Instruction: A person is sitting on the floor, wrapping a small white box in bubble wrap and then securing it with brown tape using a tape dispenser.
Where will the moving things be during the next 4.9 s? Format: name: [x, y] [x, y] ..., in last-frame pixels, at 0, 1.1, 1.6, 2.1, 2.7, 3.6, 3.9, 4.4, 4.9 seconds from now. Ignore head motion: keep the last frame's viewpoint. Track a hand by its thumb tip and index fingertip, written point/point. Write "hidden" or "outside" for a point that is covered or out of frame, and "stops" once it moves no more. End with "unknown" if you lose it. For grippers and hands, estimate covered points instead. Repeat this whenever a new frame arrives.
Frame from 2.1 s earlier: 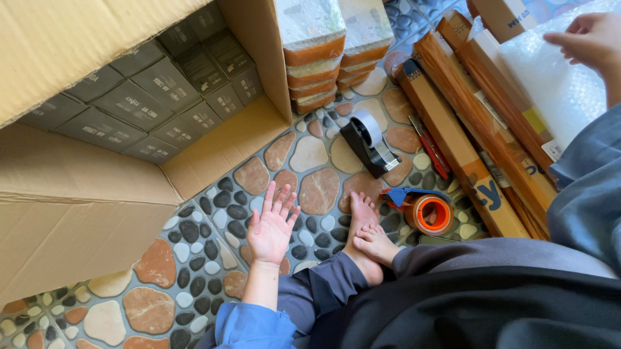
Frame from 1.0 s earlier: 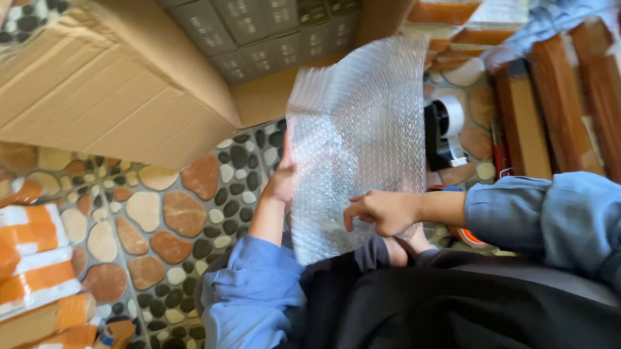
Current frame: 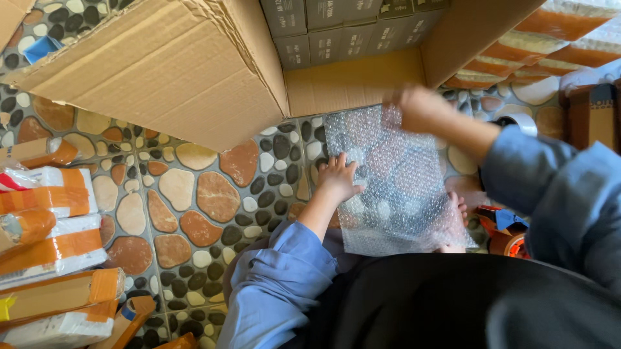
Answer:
bubble wrap sheet: [393, 182] [390, 185] [391, 192] [392, 189] [392, 189] [384, 179] [385, 174] [406, 185] [392, 184]
small white product box: [419, 28] [387, 63] [387, 120] [386, 138] [384, 142] [387, 143] [387, 143] [407, 186] [400, 186]
left hand: [364, 194]/[356, 172] [364, 184]/[352, 162] [361, 181]/[340, 140] [376, 177]/[351, 141] [371, 178]/[347, 146] [399, 244]/[391, 193] [403, 255]/[396, 257] [405, 213]/[405, 218] [381, 167]/[380, 165]
right hand: [389, 135]/[379, 119] [369, 82]/[410, 33] [403, 152]/[381, 123] [397, 160]/[416, 134] [400, 165]/[414, 145] [421, 274]/[407, 243] [424, 251]/[426, 249] [440, 199]/[437, 201] [395, 164]/[394, 161]

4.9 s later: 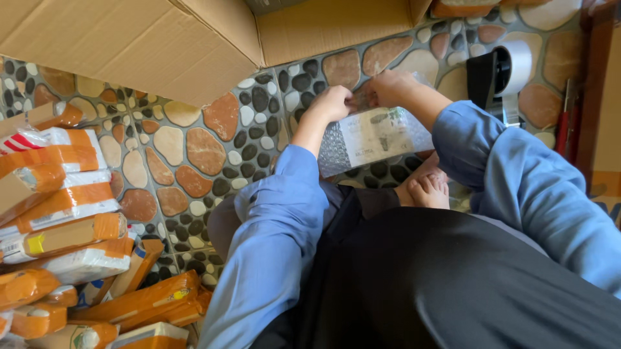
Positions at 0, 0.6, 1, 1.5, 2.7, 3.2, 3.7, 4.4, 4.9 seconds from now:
bubble wrap sheet: [374, 134] [383, 130] [387, 129] [382, 120] [381, 127] [386, 136] stops
small white product box: [376, 135] [370, 138] [372, 138] [382, 129] [381, 136] [387, 142] [383, 147] stops
left hand: [354, 114]/[354, 113] [355, 114]/[360, 113] [359, 110]/[359, 110] [372, 104]/[363, 104] [373, 157]/[381, 133] [380, 153]/[387, 144] [379, 156]/[387, 147] [380, 160]/[383, 166] [386, 166]/[371, 166]
right hand: [370, 111]/[370, 108] [351, 131]/[358, 121] [346, 134]/[360, 122] [361, 159]/[359, 132] [388, 139]/[386, 120] [511, 119]/[522, 114] [509, 138]/[515, 142] [383, 143]/[389, 151] [387, 159]/[411, 159]

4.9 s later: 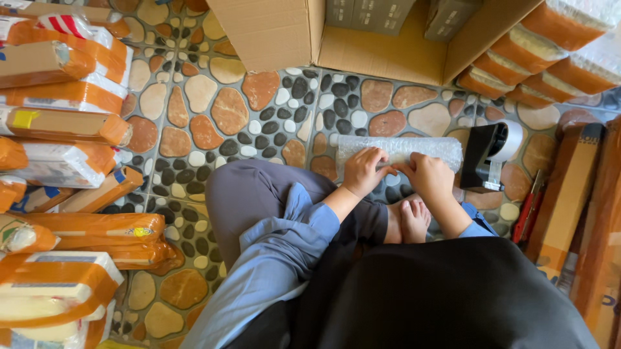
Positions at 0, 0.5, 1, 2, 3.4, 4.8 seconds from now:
bubble wrap sheet: [399, 154] [394, 153] [404, 143] [409, 157] stops
small white product box: [399, 154] [389, 153] [401, 146] [409, 157] stops
left hand: [398, 172]/[386, 167] [323, 140]/[322, 143] [399, 171]/[393, 142] [407, 163]/[407, 148] [414, 168]/[427, 163] [413, 175]/[415, 178]
right hand: [397, 171]/[416, 177] [360, 182]/[366, 134] [425, 166]/[431, 134] [416, 161]/[417, 143] [497, 178]/[497, 181] [413, 164]/[423, 180]

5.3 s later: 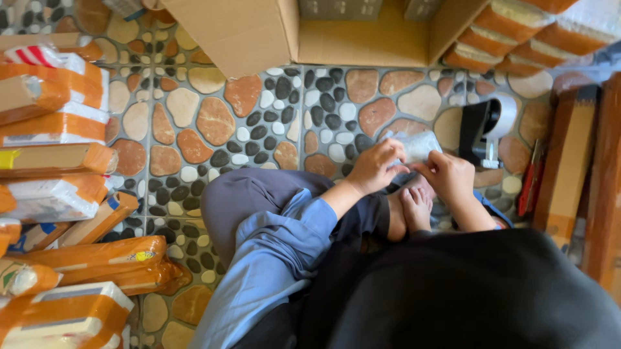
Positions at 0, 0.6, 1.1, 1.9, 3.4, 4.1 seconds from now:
small white product box: [412, 150] [413, 164] [414, 142] [407, 151] [405, 155] [414, 155]
left hand: [412, 171]/[404, 166] [386, 151]/[392, 154] [409, 175]/[379, 143] [409, 161]/[395, 160] [407, 166]/[412, 167] [410, 166]/[420, 163]
right hand: [415, 171]/[435, 174] [452, 156]/[440, 160] [422, 167]/[433, 139] [418, 159]/[420, 155] [425, 161]/[425, 167] [497, 161]/[498, 162]

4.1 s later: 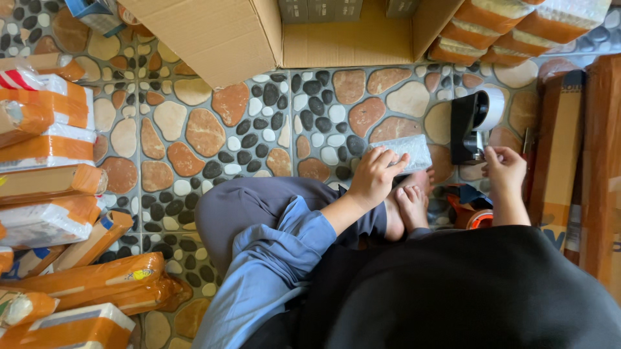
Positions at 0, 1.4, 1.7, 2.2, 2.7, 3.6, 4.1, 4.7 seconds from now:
bubble wrap sheet: [403, 155] [401, 151] [398, 151] [403, 157] [384, 144] [354, 123] [357, 126] [337, 119]
small white product box: [403, 155] [401, 151] [398, 151] [403, 157] [384, 144] [354, 123] [357, 126] [337, 119]
orange and blue handheld tape dispenser: [473, 209] [473, 209] [465, 209] [490, 181] [445, 169] [416, 162] [404, 150] [384, 147]
left hand: [399, 166]/[409, 163] [402, 165]/[395, 157] [390, 155]/[384, 136] [389, 149]/[402, 137] [420, 197]/[437, 144] [378, 157]/[395, 140] [348, 148]/[370, 112] [326, 136]/[335, 98]
right hand: [486, 154]/[488, 156] [415, 176]/[429, 175] [478, 213]/[492, 185] [492, 209]/[506, 175] [448, 206]/[430, 160] [415, 194]/[402, 151] [409, 187]/[392, 143] [388, 181]/[376, 142]

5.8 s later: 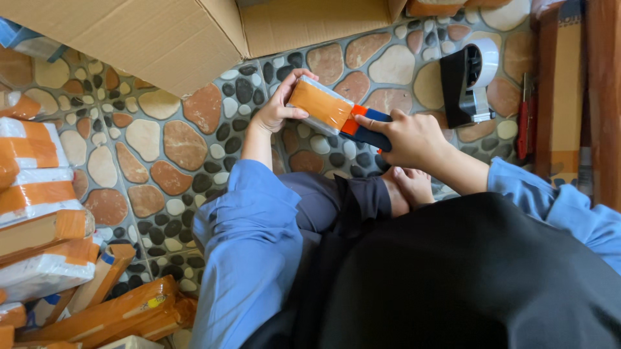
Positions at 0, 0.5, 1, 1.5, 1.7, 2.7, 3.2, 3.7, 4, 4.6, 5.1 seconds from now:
bubble wrap sheet: [320, 106] [323, 103] [324, 103] [323, 103] [324, 103] [373, 109] outside outside outside stops
small white product box: [320, 106] [323, 103] [324, 103] [323, 103] [324, 103] [373, 109] outside outside outside stops
orange and blue handheld tape dispenser: [371, 129] [390, 130] [373, 129] [396, 131] [388, 119] [474, 171] stops
left hand: [308, 121]/[309, 80] [317, 120]/[313, 77] [318, 121]/[309, 79] [319, 120]/[309, 79] [320, 119]/[309, 78] [339, 125]/[355, 88] [340, 104]/[370, 84] [343, 102]/[367, 85] [341, 100]/[365, 83] stops
right hand: [384, 161]/[359, 125] [390, 148]/[361, 125] [392, 158]/[368, 123] [395, 142]/[368, 122] [404, 153]/[386, 111] [391, 164]/[377, 80] outside outside outside outside outside

